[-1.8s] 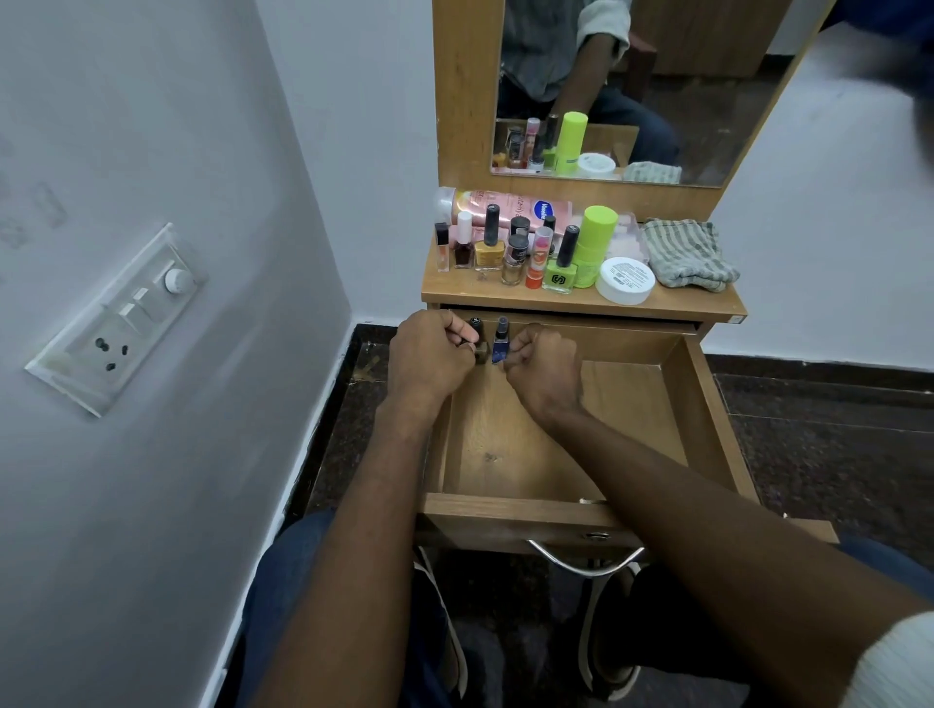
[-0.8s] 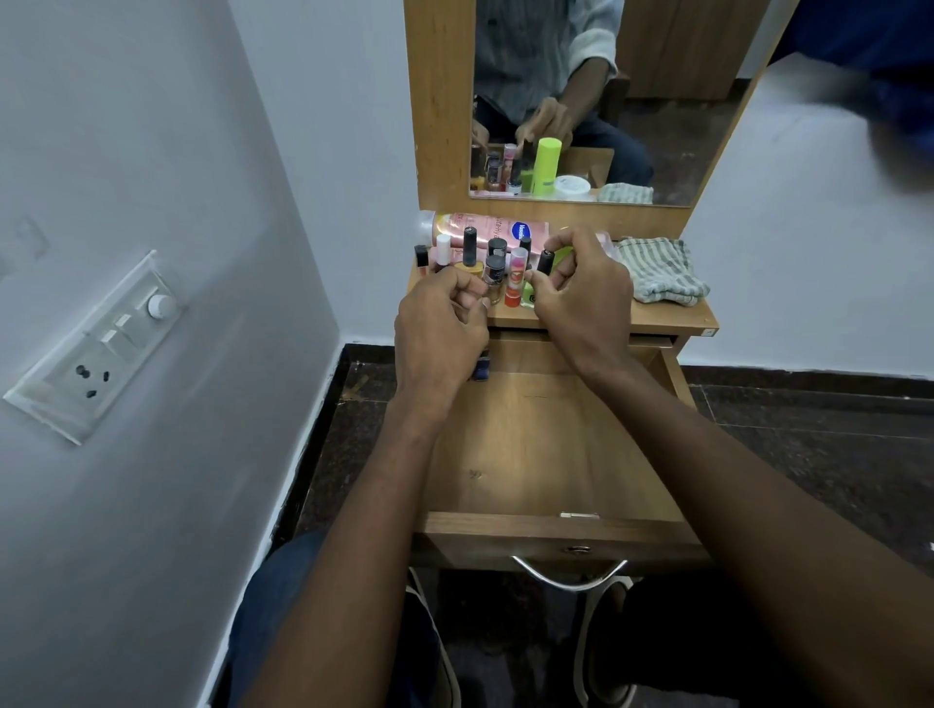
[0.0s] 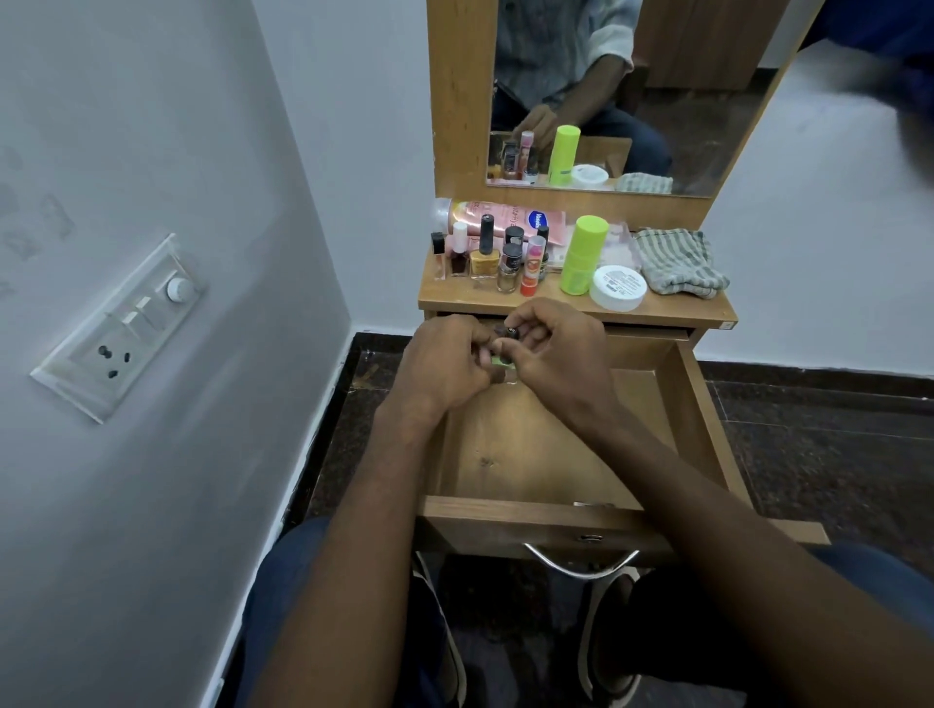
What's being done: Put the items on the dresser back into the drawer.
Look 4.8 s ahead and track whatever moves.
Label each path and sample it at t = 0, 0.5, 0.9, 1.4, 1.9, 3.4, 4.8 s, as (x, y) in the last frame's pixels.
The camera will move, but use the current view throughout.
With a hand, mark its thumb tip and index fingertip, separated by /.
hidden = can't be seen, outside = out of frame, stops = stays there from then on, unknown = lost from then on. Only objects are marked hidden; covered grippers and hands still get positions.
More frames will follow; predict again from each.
green nail polish bottle: (505, 349) (488, 366) (470, 356) stops
yellow nail polish bottle: (485, 254) (485, 254) (485, 254) (485, 254) (485, 254) (473, 248) (468, 369)
left hand: (505, 373)/(495, 366) (477, 373)/(481, 355) (455, 348)/(452, 341) (450, 346)/(459, 339) (466, 281)/(467, 276) (449, 295)/(457, 290) (460, 343)/(462, 335)
right hand: (500, 346)/(510, 330) (494, 394)/(489, 380) (482, 382)/(478, 373) (475, 375)/(478, 365) (493, 235)/(499, 208) (477, 233)/(484, 212) (485, 385)/(476, 380)

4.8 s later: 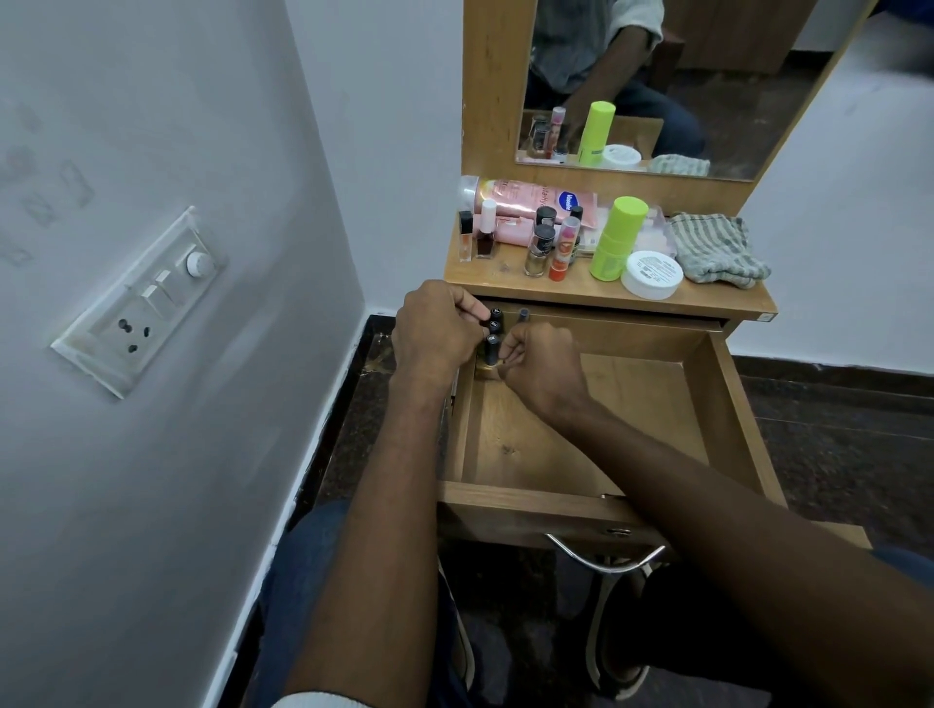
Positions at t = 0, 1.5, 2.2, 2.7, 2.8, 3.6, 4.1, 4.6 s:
dark red nail polish with white cap: (486, 232) (489, 226) (519, 364) (505, 376) (503, 377) (485, 373) stops
left hand: (483, 327)/(487, 319) (474, 267)/(488, 256) (462, 291)/(484, 281) (478, 314)/(490, 310) (477, 317)/(490, 312) (472, 314)/(483, 313) (479, 305)/(489, 309) (473, 249)/(452, 232)
right hand: (507, 372)/(499, 366) (494, 219)/(485, 206) (523, 356)/(512, 349) (516, 386)/(504, 366) (511, 395)/(508, 378) (495, 400)/(507, 390) (479, 387)/(510, 382) (560, 252)/(577, 240)

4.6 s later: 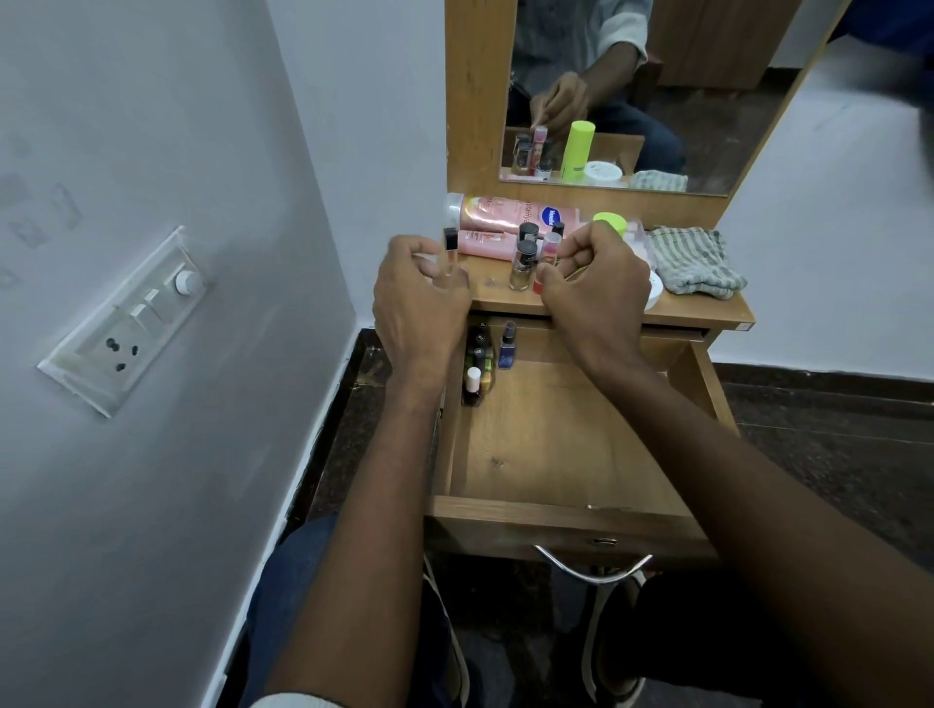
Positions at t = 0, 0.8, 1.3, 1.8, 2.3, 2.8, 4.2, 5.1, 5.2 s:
slim nude nail polish with black cap: (451, 251) (508, 283) (543, 364) (542, 371) (539, 368) (547, 372) (542, 392) hidden hidden
greyish glitter nail polish with wide cap: (522, 266) (522, 266) (522, 266) (522, 266) (525, 263) (511, 263) (536, 336) (512, 369) (511, 369)
left hand: (458, 265)/(437, 249) (508, 298)/(502, 289) (500, 343)/(511, 329) (515, 314)/(514, 315) (532, 275)/(508, 248) (520, 276)/(504, 264) (529, 356)/(523, 341) (498, 294)/(506, 299) (500, 297)/(506, 300)
right hand: (542, 267)/(558, 255) (539, 302)/(552, 291) (532, 357)/(545, 362) (528, 368)/(549, 359) (537, 368)/(542, 367) (544, 369)/(533, 357) (527, 365)/(536, 353) (502, 388)/(515, 386) (501, 389)/(517, 388)

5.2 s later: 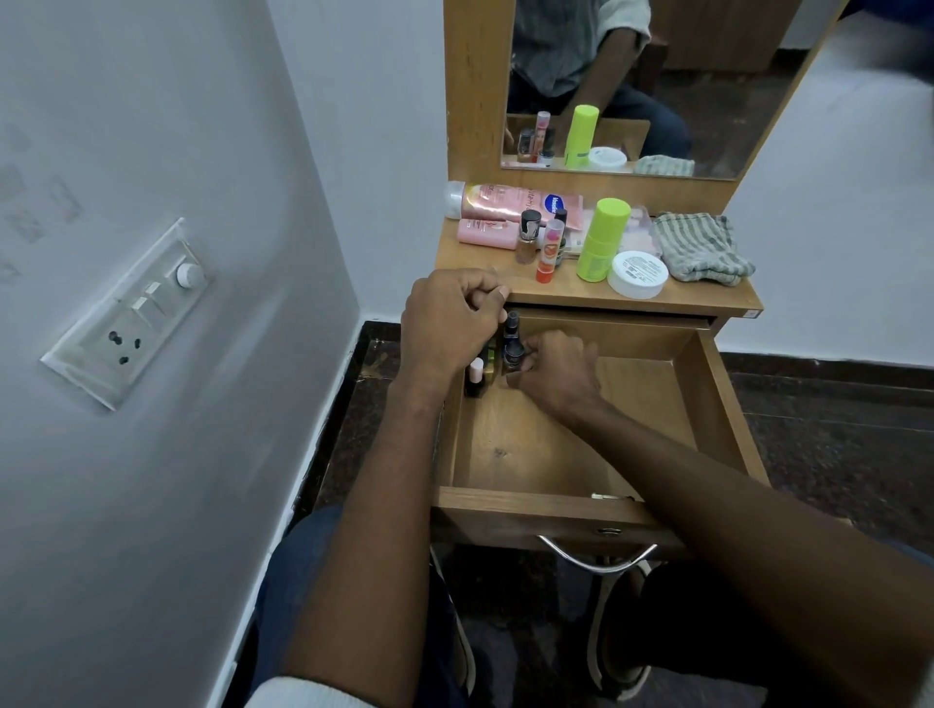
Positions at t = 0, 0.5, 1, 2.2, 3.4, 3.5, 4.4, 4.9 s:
slim nude nail polish with black cap: hidden hidden hidden (540, 380) (504, 370) stops
brown nail polish with wide cap: (527, 236) (527, 236) (527, 236) (529, 237) (502, 329) (501, 329) (507, 322) (533, 335)
left hand: (502, 285)/(508, 289) (501, 283)/(507, 288) (507, 279)/(512, 283) (524, 248)/(502, 187) (508, 338)/(505, 306) (509, 338)/(505, 306) (517, 331)/(509, 299) (519, 335)/(524, 313)
right hand: (505, 379)/(520, 378) (510, 368)/(519, 372) (516, 377)/(527, 370) (535, 378)/(532, 366) (510, 389)/(510, 374) (510, 388)/(511, 375) (536, 359)/(538, 338) (526, 362)/(536, 336)

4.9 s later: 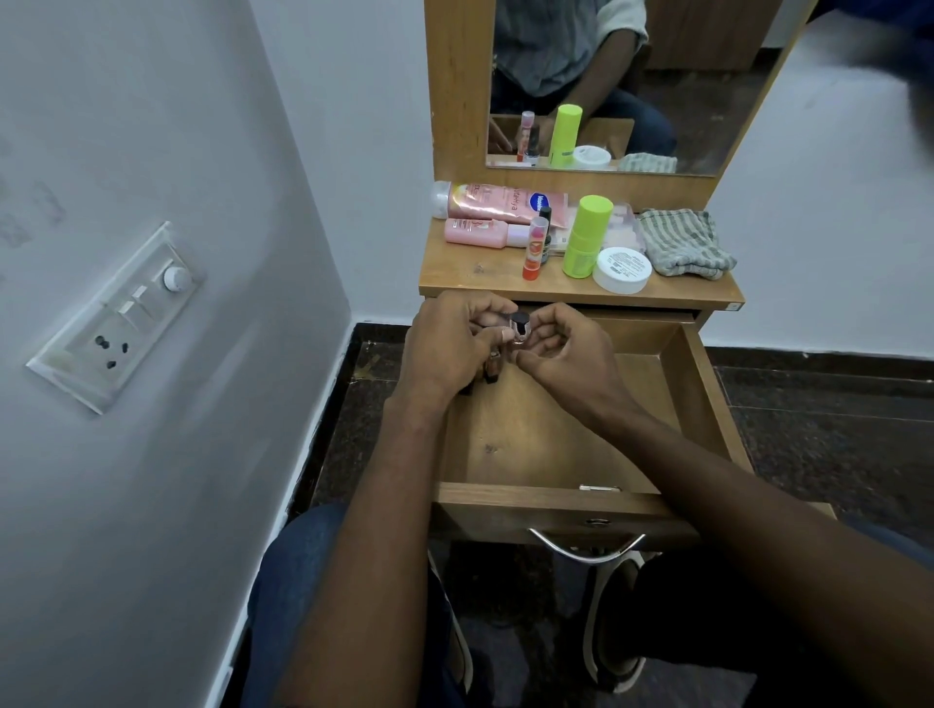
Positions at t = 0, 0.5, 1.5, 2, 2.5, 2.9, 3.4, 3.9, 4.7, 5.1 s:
brown nail polish with wide cap: (518, 330) (531, 352) (522, 337) stops
lavender nail polish with black cap: (544, 231) (544, 231) (544, 231) (544, 231) (545, 224) (543, 223) (526, 321) (525, 362) (509, 358) (509, 358)
red and pink lip balm tube: (534, 248) (534, 248) (534, 248) (535, 237) (507, 234) (504, 233) (483, 293) (482, 320) (506, 335) (520, 353)
left hand: (507, 331)/(511, 310) (471, 300)/(484, 297) (499, 300)/(508, 298) (555, 247)/(523, 229) (520, 234)/(503, 224) (519, 233)/(502, 221) (495, 292)/(481, 287) (495, 319)/(482, 310) (510, 330)/(507, 321) (508, 331)/(504, 318)
right hand: (514, 358)/(524, 333) (526, 371)/(527, 364) (544, 342)/(539, 341) (568, 268)/(563, 263) (545, 239)/(548, 201) (543, 230)/(541, 215) (524, 307)/(523, 281) (533, 362)/(530, 346) (516, 362)/(523, 341) (515, 371)/(525, 347)

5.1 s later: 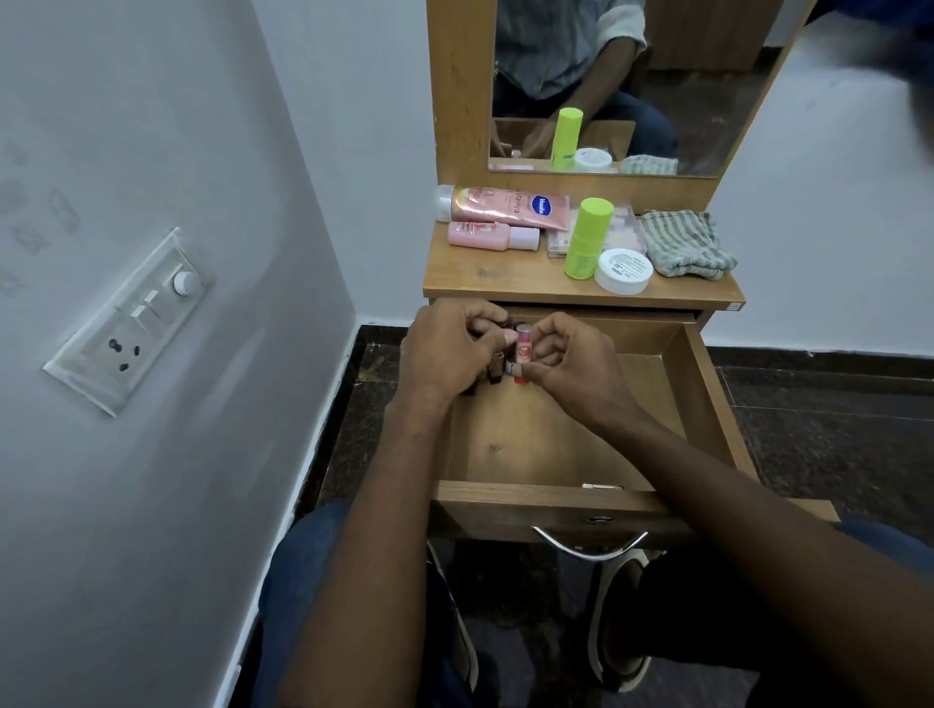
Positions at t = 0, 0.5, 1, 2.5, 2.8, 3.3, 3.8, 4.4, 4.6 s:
red and pink lip balm tube: (522, 353) (518, 373) (514, 368) hidden hidden (522, 358) stops
lime green cylindrical bottle: (587, 239) (587, 239) (587, 239) (587, 239) (590, 234) (564, 290) (544, 358) (502, 377) (501, 375)
left hand: (511, 332)/(507, 319) (481, 316)/(485, 312) (484, 316)/(492, 315) (546, 286)/(552, 281) (547, 281)/(540, 247) (584, 298)/(557, 295) (497, 268)/(502, 296) stops
right hand: (518, 371)/(528, 347) (517, 394)/(522, 373) (510, 381)/(524, 376) (582, 270)/(617, 252) (566, 256)/(603, 242) (559, 322)/(573, 314) (533, 379)/(551, 373) (486, 405)/(514, 381) (483, 405)/(516, 387)

